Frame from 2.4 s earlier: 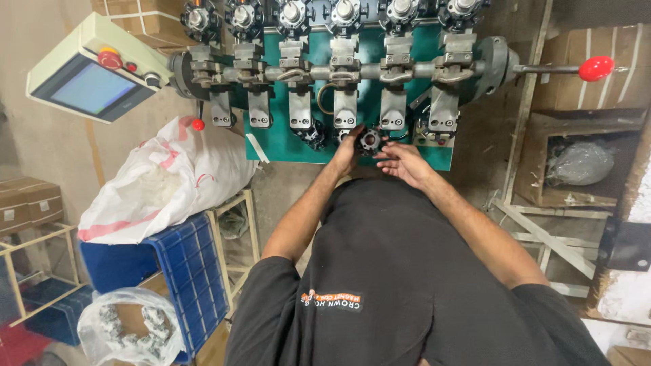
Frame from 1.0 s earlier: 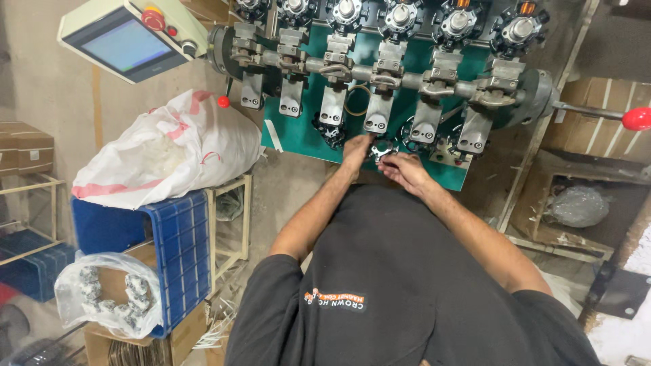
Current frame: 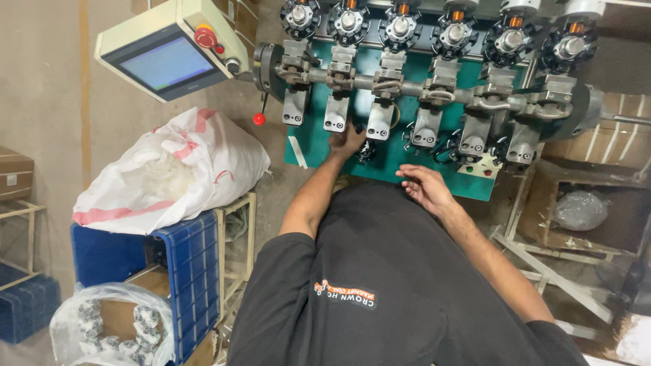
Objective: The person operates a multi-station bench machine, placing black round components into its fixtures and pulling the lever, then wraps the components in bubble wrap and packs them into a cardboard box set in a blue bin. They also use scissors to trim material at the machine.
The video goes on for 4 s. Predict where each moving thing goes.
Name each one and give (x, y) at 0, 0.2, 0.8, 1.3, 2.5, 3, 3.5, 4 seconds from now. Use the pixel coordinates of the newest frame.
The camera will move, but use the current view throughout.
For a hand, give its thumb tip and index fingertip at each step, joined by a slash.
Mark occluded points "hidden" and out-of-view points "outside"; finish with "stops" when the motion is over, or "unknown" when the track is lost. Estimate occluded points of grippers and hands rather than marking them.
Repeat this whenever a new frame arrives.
black round stator: (366, 153) (366, 153) (366, 153) (366, 153) hidden hidden hidden (328, 153)
black round stator: hidden hidden hidden hidden (336, 142) (336, 127) stops
left hand: (373, 125)/(359, 113) (378, 128)/(365, 128) (361, 110)/(390, 112) (374, 113)/(385, 123) (319, 127)/(333, 120) (334, 103)/(363, 113) (377, 165)/(379, 139) (328, 133)/(324, 125)
right hand: (407, 169)/(400, 165) (374, 157)/(368, 155) (369, 145)/(369, 144) (382, 164)/(379, 158) (338, 142)/(334, 144) (340, 144)/(336, 142) (389, 176)/(385, 175) (335, 150)/(334, 151)

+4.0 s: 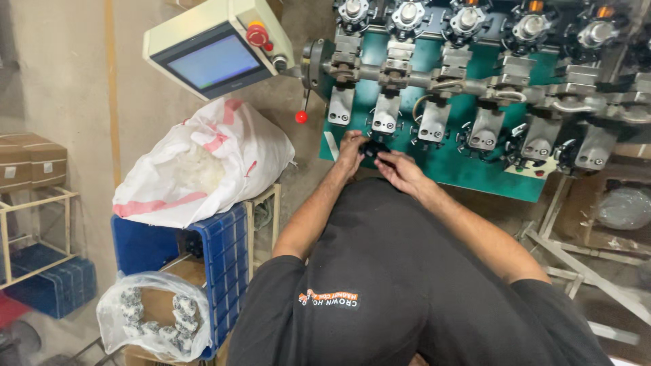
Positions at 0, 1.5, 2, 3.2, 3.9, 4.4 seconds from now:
black round stator: (372, 151) (342, 117) stops
short lever with red knob: (301, 117) (305, 102) (301, 100) stops
left hand: (369, 128)/(365, 120) (302, 68)/(312, 74) (306, 78)/(302, 81) stops
right hand: (376, 147)/(375, 148) outside outside outside outside outside

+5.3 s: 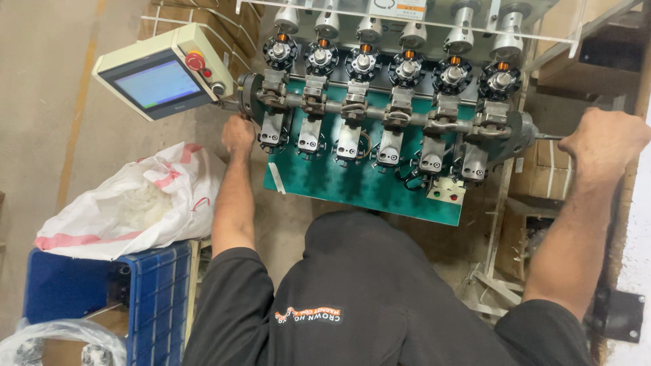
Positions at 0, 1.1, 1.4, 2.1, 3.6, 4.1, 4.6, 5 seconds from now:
masking tape roll: (359, 144) (359, 144) (359, 144) (366, 167) (316, 224) (316, 219) (309, 218) (315, 211)
short lever with red knob: (239, 131) (247, 143) (245, 139) (239, 141) stops
left hand: (246, 111)/(243, 118) (232, 123)/(242, 125) (228, 120)/(240, 119) (226, 129)/(249, 122) (327, 178)/(326, 173) (328, 203)/(324, 198) (322, 174)/(322, 164) (322, 209)/(318, 207)
right hand: (567, 147)/(593, 139) (500, 142)/(508, 136) (464, 188)/(467, 188) (344, 153)/(349, 139) (320, 198)/(318, 199) (322, 201)/(318, 195) (316, 195)/(314, 194) (317, 200)/(317, 191)

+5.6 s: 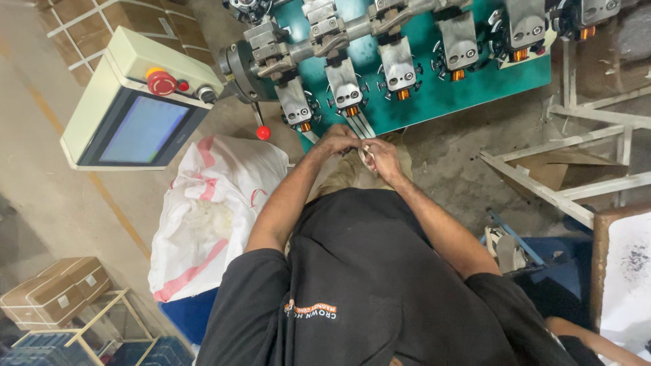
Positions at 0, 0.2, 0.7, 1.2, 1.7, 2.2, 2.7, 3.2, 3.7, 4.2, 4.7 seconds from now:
masking tape roll: (366, 159) (367, 161) (366, 163) (352, 161) (359, 165) (363, 168) (397, 86) stops
black-handled scissors: (470, 50) (470, 50) (470, 50) (470, 50) (470, 50) (470, 50) (470, 50) (451, 73) (555, 127) outside outside
left hand: (368, 138)/(359, 137) (364, 134)/(357, 135) (361, 138)/(351, 131) (315, 106)/(329, 96) (348, 131)/(342, 128) (325, 112)/(316, 107) (253, 174)/(259, 181) (293, 154)/(299, 148) (423, 127)/(434, 129) outside outside
right hand: (365, 138)/(356, 131) (360, 142)/(358, 134) (361, 141)/(353, 137) (346, 137)/(344, 138) (348, 144)/(348, 141) (358, 144)/(354, 143) (416, 78)/(424, 65) (444, 57)/(441, 74) (565, 156)/(568, 141) outside outside

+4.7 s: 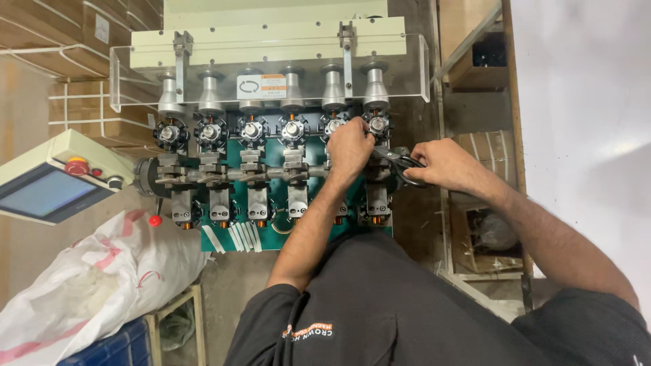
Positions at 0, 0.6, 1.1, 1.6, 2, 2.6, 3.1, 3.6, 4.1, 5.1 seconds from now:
black-handled scissors: (403, 164) (399, 174) (391, 165) (362, 169) (374, 171) (313, 167) (339, 177) (281, 167) (285, 172) (234, 170)
left hand: (370, 135)/(364, 131) (358, 141)/(355, 141) (341, 137)/(335, 135) (324, 119)/(325, 118) (321, 148)/(326, 142) (285, 127)/(286, 127) (277, 150)/(282, 145) (253, 139)/(249, 140) (239, 137)/(241, 134) (205, 127)/(205, 125)
right hand: (407, 177)/(419, 165) (405, 188)/(412, 175) (397, 182)/(404, 166) (368, 179)/(377, 169) (378, 181)/(388, 173) (324, 174)/(333, 162) (350, 187)/(360, 177) (296, 178)/(307, 161) (303, 181)/(313, 168) (259, 178)/(272, 167)

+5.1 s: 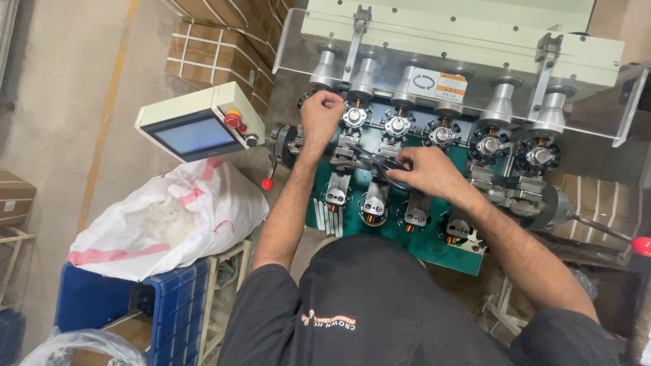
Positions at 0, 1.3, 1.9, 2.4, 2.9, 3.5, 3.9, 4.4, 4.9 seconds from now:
black stator with copper coil: (300, 191) (300, 191) (300, 191) (300, 191) (300, 191) (302, 190) (306, 215) (308, 222) (316, 233)
black-handled scissors: (384, 165) (315, 150) (392, 230) (430, 249) (418, 237) (411, 235) (411, 235) (411, 235) hidden
left hand: (342, 107)/(342, 105) (303, 104)/(303, 101) (300, 121)/(307, 118) (317, 152)/(322, 148) (283, 195)/(285, 189) (300, 155)/(316, 161) (321, 219)/(319, 206) (316, 209)/(320, 207) (324, 219)/(328, 219)
right hand: (391, 175)/(402, 166) (341, 166)/(354, 160) (401, 239)/(404, 231) (421, 247)/(434, 249) (403, 237)/(413, 241) (324, 182)/(313, 182) (316, 196)/(317, 200) (349, 228)/(349, 225) (356, 232)/(358, 226)

